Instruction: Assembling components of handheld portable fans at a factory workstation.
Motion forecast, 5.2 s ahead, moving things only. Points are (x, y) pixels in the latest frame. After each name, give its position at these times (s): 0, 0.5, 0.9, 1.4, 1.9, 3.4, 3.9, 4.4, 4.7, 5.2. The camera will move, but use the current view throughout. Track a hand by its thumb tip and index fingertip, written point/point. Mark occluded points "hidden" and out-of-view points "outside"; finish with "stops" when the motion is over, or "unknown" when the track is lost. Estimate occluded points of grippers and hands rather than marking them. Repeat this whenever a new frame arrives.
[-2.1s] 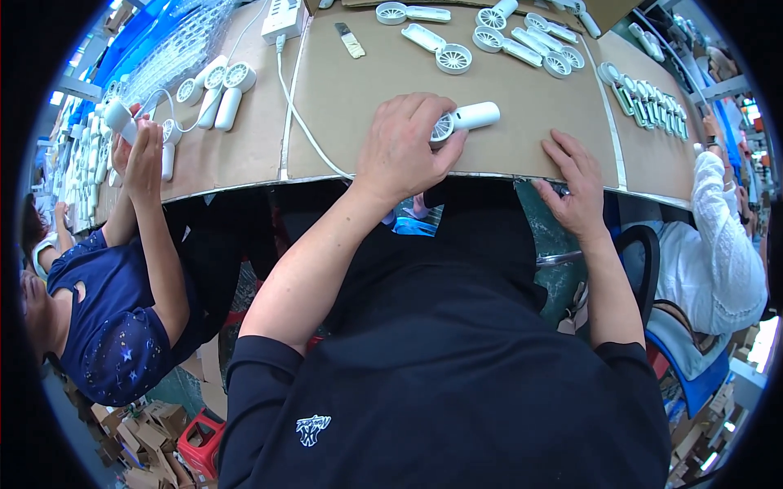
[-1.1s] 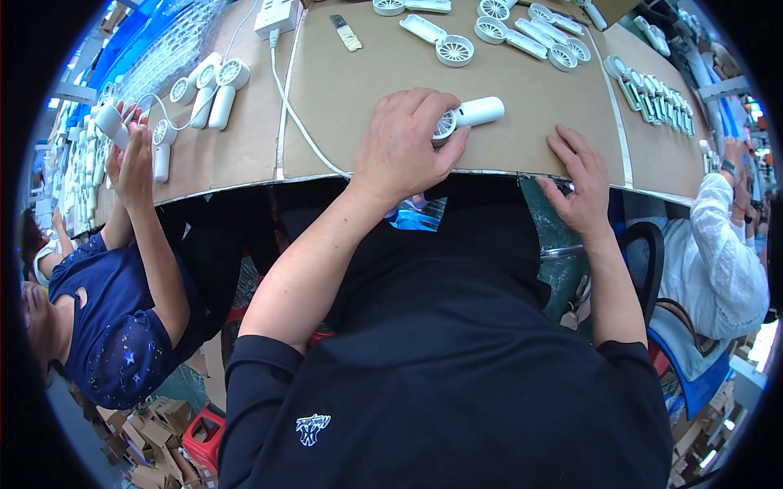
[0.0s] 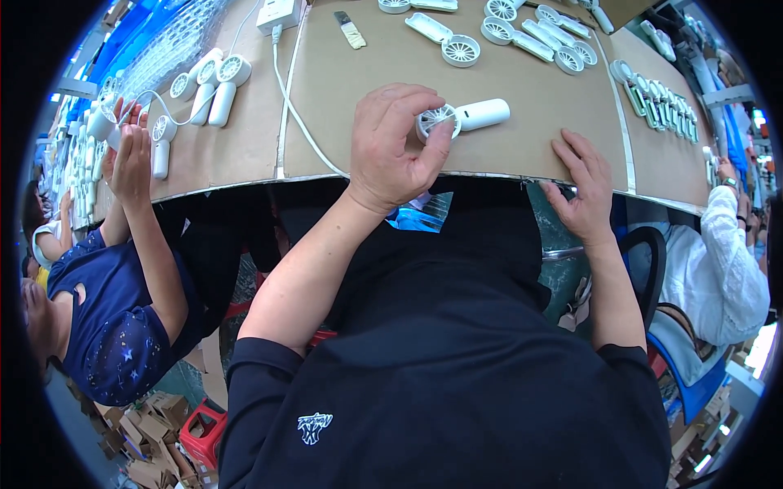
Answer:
white handheld fan with charging cable: (108, 131) (108, 131) (108, 131) (108, 131) (108, 131) (108, 131) (108, 131) (108, 131) (187, 57) (207, 49)
left hand: (445, 124)/(441, 102) (448, 128)/(447, 119) (445, 129)/(446, 125) (426, 215)/(426, 214) (410, 226)/(406, 227) (423, 220)/(419, 222) (419, 215)/(417, 215) (361, 193)/(361, 187) (231, 103)/(219, 94) (248, 78)/(247, 77)

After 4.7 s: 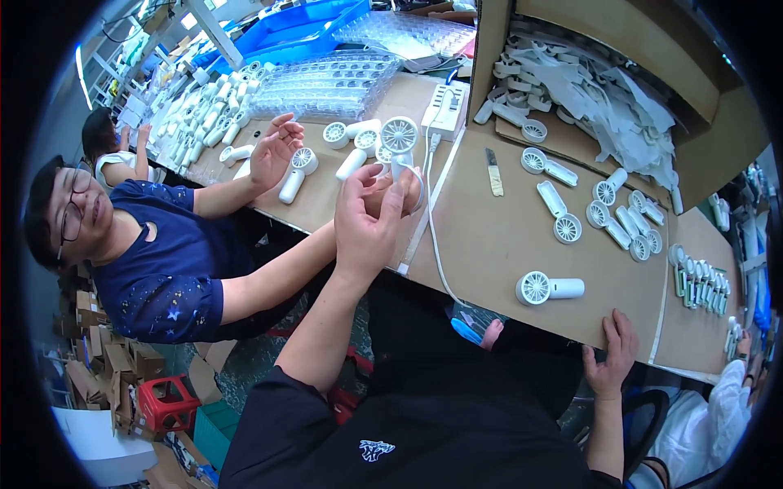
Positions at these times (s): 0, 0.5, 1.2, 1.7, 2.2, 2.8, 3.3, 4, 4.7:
white handheld fan with charging cable: (400, 149) (406, 146) (529, 220) (520, 225) (520, 223) (516, 224) (471, 207) (483, 216) (465, 216)
left hand: (394, 192)/(384, 175) (411, 175)/(405, 169) (522, 240)/(515, 216) (505, 239)/(505, 228) (507, 243)/(504, 231) (507, 238)/(503, 223) (452, 207)/(485, 210) (463, 224)/(490, 223) (442, 211)/(479, 223)
right hand: (588, 345)/(607, 319) (588, 345)/(606, 319) (548, 210)/(541, 178) (530, 218)/(519, 195) (542, 208)/(520, 194) (539, 211)/(523, 193) (539, 283)/(541, 257) (501, 244)/(499, 232) (530, 213)/(532, 217)

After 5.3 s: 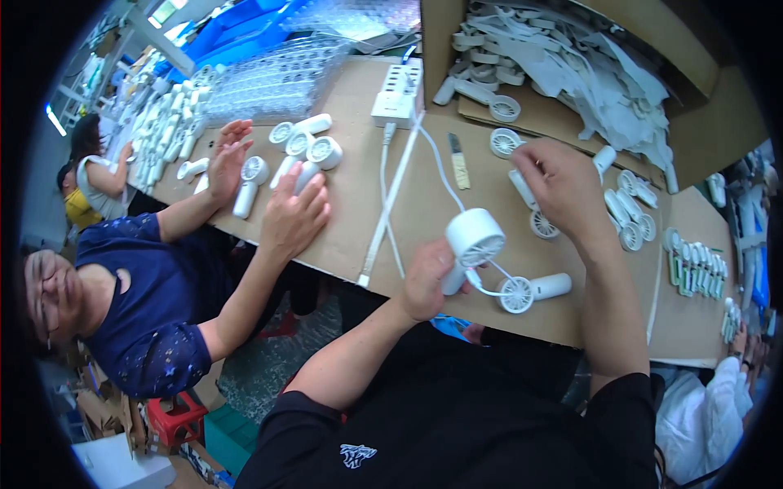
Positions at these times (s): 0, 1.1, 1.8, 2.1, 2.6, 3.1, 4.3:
white handheld fan with charging cable: (467, 251) (428, 226) (442, 200) (472, 224) stops
left hand: (441, 255)/(471, 242) (402, 218)/(441, 227) (429, 210)/(437, 205) (438, 229)/(439, 200) (516, 365)/(523, 365) (507, 363)/(504, 366) (455, 305)/(449, 305)
right hand: (525, 159)/(528, 158) (650, 293)/(648, 291) (647, 323)/(646, 320) (646, 323)/(644, 317) (639, 320)/(643, 315) (632, 337)/(633, 343) (512, 371)/(511, 375)

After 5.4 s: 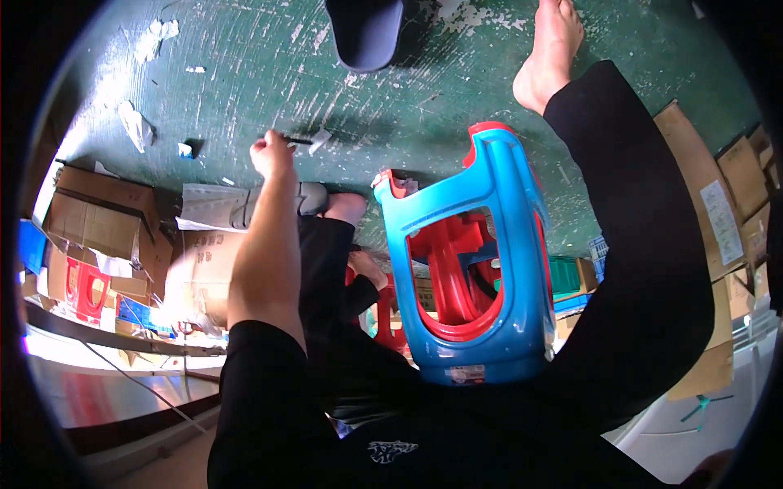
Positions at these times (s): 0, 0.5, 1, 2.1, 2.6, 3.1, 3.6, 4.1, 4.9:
black tweezers: (295, 141) hidden hidden hidden outside outside outside outside outside
left hand: (272, 133)/(273, 136) (479, 230)/(476, 235) (473, 271)/(463, 269) outside outside outside outside outside outside

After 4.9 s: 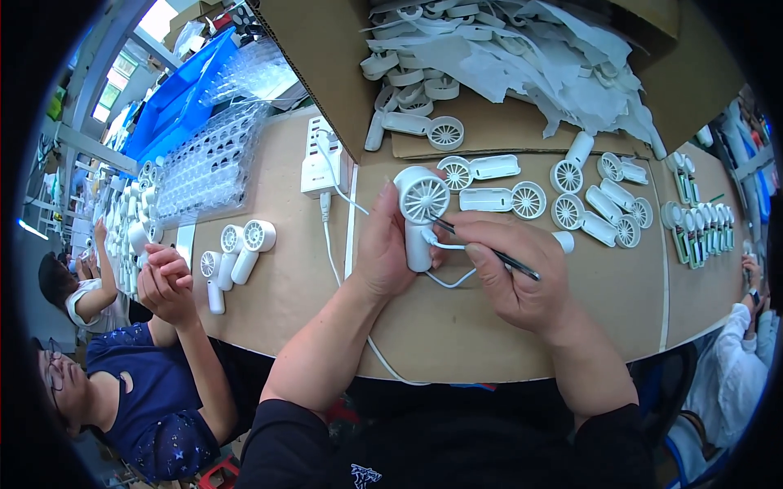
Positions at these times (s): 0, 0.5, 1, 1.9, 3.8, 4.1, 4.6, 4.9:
white handheld fan with charging cable: (420, 215) (413, 212) (482, 250) (483, 242) (427, 186) (427, 188) (432, 190) (436, 190)
black tweezers: (487, 248) (528, 236) (517, 198) (545, 197) (539, 210) (518, 226) stops
left hand: (386, 181)/(437, 167) (381, 173)/(440, 172) (481, 258)/(490, 201) (479, 258)/(465, 215) (392, 188)/(423, 186) (394, 190)/(427, 188) (400, 194)/(428, 187) (405, 193)/(431, 185)
right hand: (465, 250)/(458, 229) (505, 236)/(493, 214) (523, 190)/(498, 167) (541, 181)/(508, 167) (521, 216)/(517, 186) (502, 223)/(497, 195) (487, 236)/(483, 207) (491, 227)/(488, 204)

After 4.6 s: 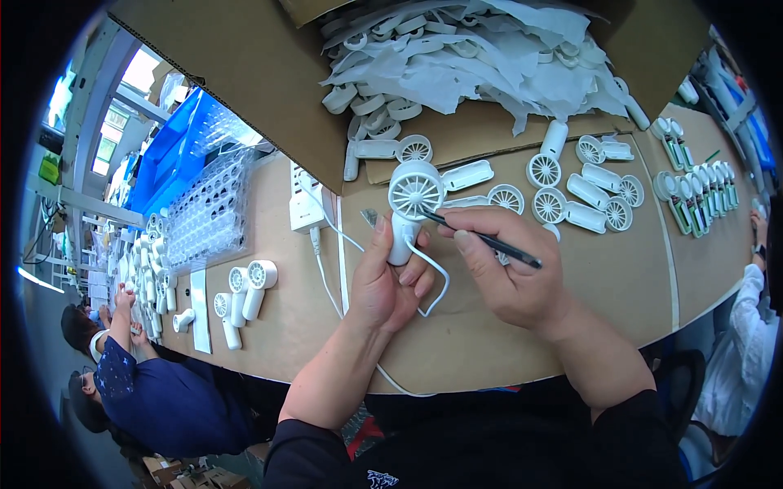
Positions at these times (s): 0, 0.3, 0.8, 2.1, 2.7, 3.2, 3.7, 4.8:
black tweezers: (482, 238) (483, 239) (504, 229) (485, 263) (486, 259) (470, 266) (475, 255) (489, 235)
right hand: (459, 249)/(447, 223) (461, 240)/(453, 219) (483, 234)/(474, 211) (466, 258)/(455, 235) (458, 254)/(445, 231) (457, 258)/(442, 241) (463, 256)/(448, 241) (468, 237)/(458, 220)

